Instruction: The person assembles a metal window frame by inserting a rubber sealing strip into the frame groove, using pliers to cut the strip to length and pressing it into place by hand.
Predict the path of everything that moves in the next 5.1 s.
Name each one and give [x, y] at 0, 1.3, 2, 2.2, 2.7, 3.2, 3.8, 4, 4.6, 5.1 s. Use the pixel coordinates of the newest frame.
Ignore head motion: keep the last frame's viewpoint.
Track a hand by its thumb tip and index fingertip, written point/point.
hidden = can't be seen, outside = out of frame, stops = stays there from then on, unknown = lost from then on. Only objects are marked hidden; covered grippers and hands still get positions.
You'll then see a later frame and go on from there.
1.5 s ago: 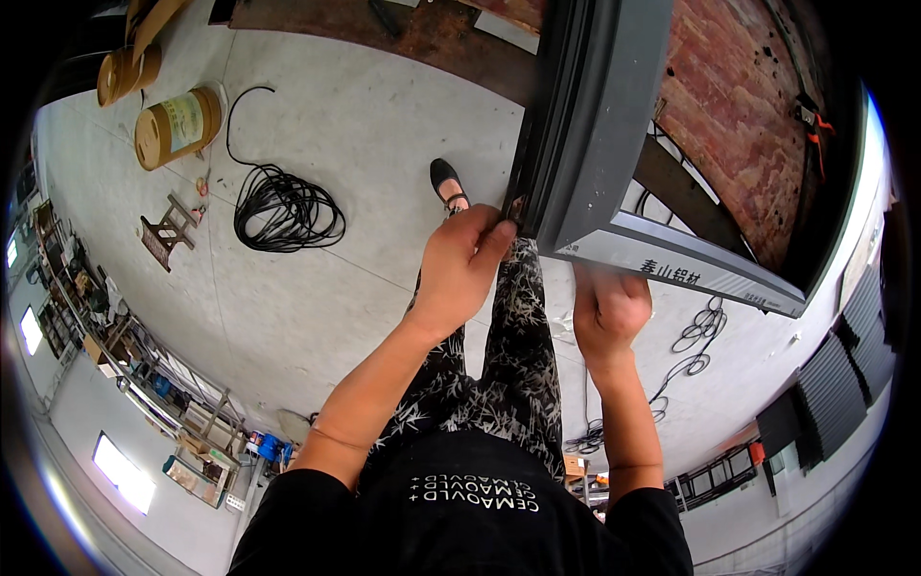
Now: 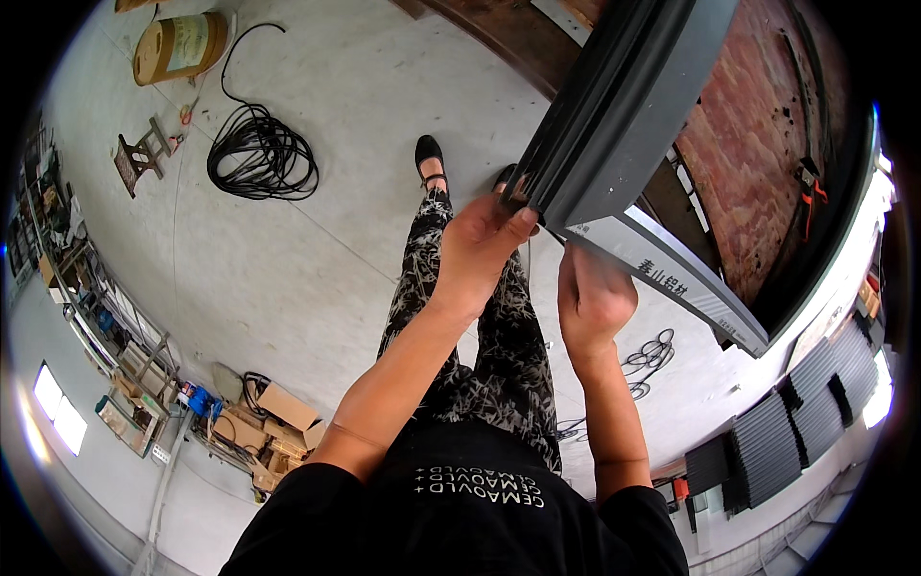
black rubber sealing strip: hidden [624, 286] [635, 269] [635, 270] [633, 296] [627, 318] [591, 289] [608, 295] [615, 303] [617, 300]
orange-handled cutting pliers: [810, 199] [810, 199] [810, 199] [810, 199] [810, 199] [804, 188] [785, 369] [640, 392] [615, 352] [631, 345]
left hand: [523, 207]/[528, 211] [531, 207]/[528, 204] [510, 206]/[509, 200] [605, 304]/[605, 291] [672, 351]/[682, 342] [661, 353]/[665, 348] [638, 331]/[632, 318] [648, 340]/[641, 325] [646, 357]/[639, 345] [644, 361]/[640, 344]
right hand: [570, 258]/[571, 236] [667, 344]/[676, 337] [678, 312]/[689, 307] [678, 316]/[687, 312] [678, 355]/[691, 350] [800, 221]/[825, 191] [788, 369]/[790, 347] [637, 399]/[620, 383] [598, 378]/[599, 356] [625, 359]/[642, 336]

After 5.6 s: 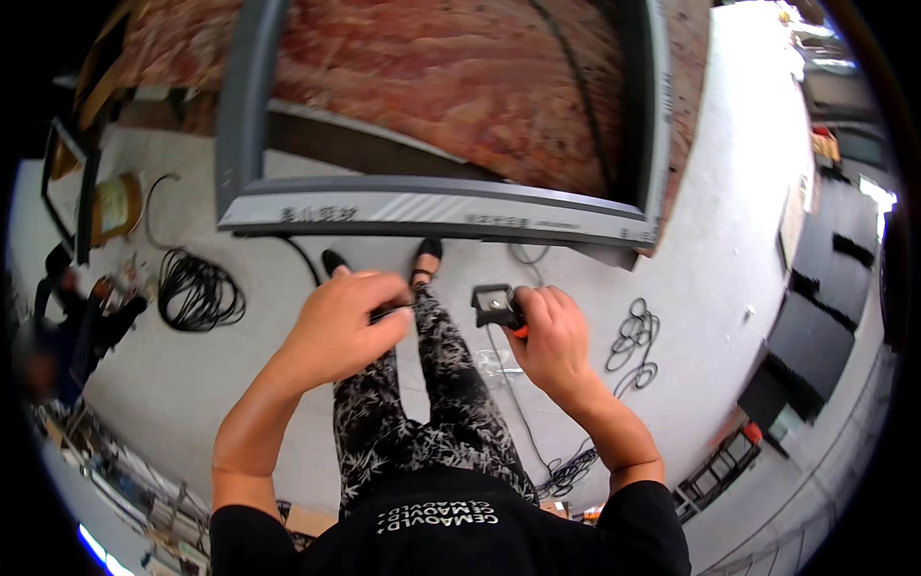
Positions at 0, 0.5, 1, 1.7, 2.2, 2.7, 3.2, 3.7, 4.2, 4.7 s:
black rubber sealing strip: [312, 269] [320, 280] [356, 257] [349, 243] [359, 241] [369, 240] [345, 240] [370, 239] [365, 237] [375, 239]
orange-handled cutting pliers: [508, 317] [704, 231] hidden hidden hidden hidden hidden hidden hidden hidden
left hand: [405, 318]/[396, 308] [420, 312]/[414, 299] [443, 294]/[467, 263] [261, 236]/[276, 233] [288, 233]/[303, 232] [323, 233]/[337, 236] [234, 236]/[251, 232] [335, 233]/[345, 234] [386, 234]/[394, 233] [405, 236]/[413, 233]
right hand: [515, 323]/[523, 298] [690, 210]/[690, 209] [602, 275]/[599, 258] [451, 259]/[450, 243] [456, 254]/[456, 238] [456, 254]/[456, 238] [452, 249]/[448, 237] [448, 247]/[452, 242] [452, 248]/[454, 237] [497, 259]/[489, 256]

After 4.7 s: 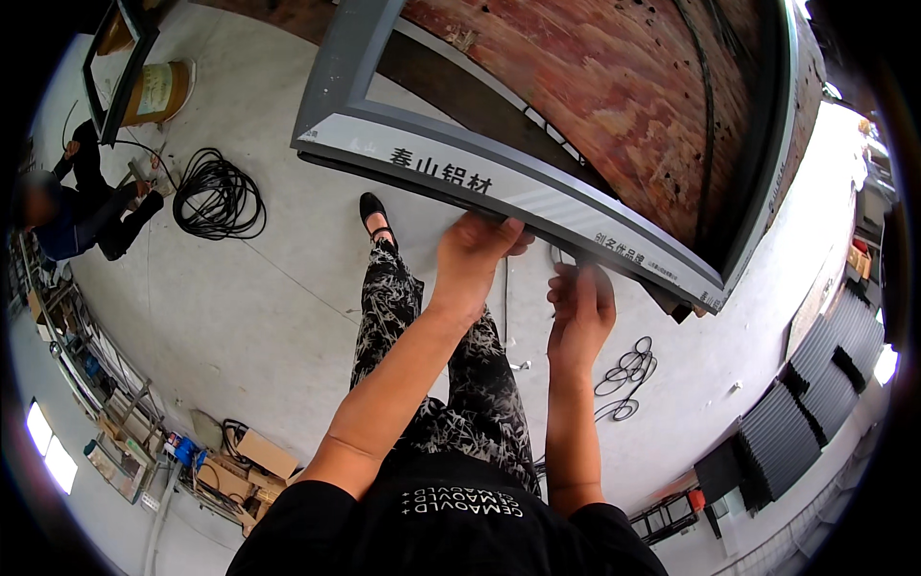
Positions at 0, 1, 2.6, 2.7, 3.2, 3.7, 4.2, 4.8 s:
black rubber sealing strip: [475, 209] [475, 210] [486, 209] [489, 211] [515, 216] [510, 214] [492, 211] [480, 205]
left hand: [517, 219]/[519, 217] [571, 242]/[569, 239] [423, 179]/[418, 205] [418, 177]/[416, 203] [461, 190]/[467, 200] [471, 196]/[472, 198] [380, 212]/[384, 218] [326, 33]/[328, 3]
right hand: [590, 271]/[578, 264] [599, 250]/[583, 255] [586, 249]/[585, 255] [586, 248]/[587, 248] [615, 256]/[604, 238] [593, 239]/[576, 227] [477, 199]/[474, 192] [592, 254]/[581, 255]

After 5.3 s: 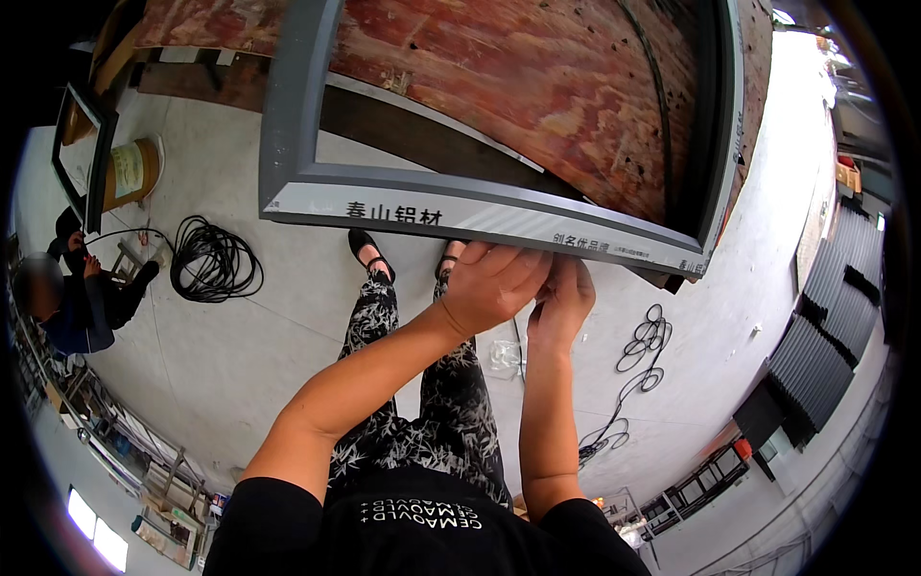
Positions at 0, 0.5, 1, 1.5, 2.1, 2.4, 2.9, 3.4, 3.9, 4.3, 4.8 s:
gray metal window frame: [497, 220] [497, 220] [497, 220] [497, 220] [497, 220] [497, 220] [497, 220] [476, 202] [514, 206] [522, 206] [504, 202]
black rubber sealing strip: [439, 236] [438, 236] [434, 234] [441, 232] [442, 232] [436, 230] [437, 228] [377, 236] [377, 236] hidden hidden
left hand: [534, 274]/[548, 254] [533, 271]/[546, 251] [466, 247]/[477, 247] [468, 244]/[478, 241] [483, 255]/[491, 242] [487, 264]/[498, 244] [507, 277]/[524, 252] [316, 226]/[300, 221] [366, 214]/[360, 225] [364, 205]/[356, 211] [337, 210]/[313, 195]
right hand: [568, 249]/[553, 261] [562, 248]/[549, 259] [570, 254]/[549, 265] [541, 243]/[517, 257] [604, 253]/[590, 260] [600, 252]/[590, 261] [609, 252]/[589, 261] [511, 152]/[522, 154] [531, 163]/[544, 181] [521, 158]/[533, 175] [515, 162]/[527, 179]

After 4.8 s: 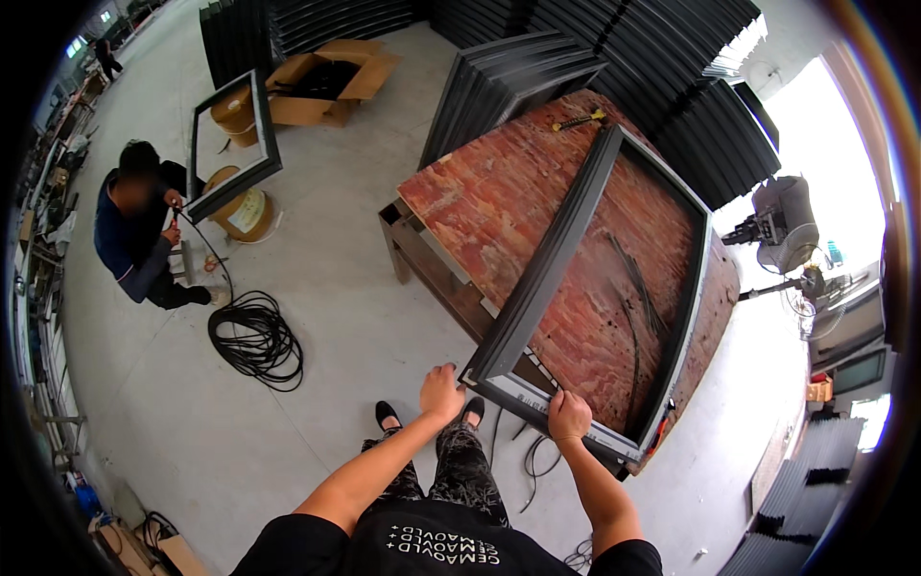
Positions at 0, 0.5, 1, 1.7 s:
gray metal window frame: [547, 410] [549, 416] [558, 417] [466, 467]
left hand: [467, 386]/[455, 372] [552, 379]/[548, 372] [561, 394]/[542, 391] [479, 466]/[452, 465]
right hand: [560, 394]/[560, 402] [549, 391]/[551, 399] [606, 416]/[607, 423] [560, 501]/[569, 512]

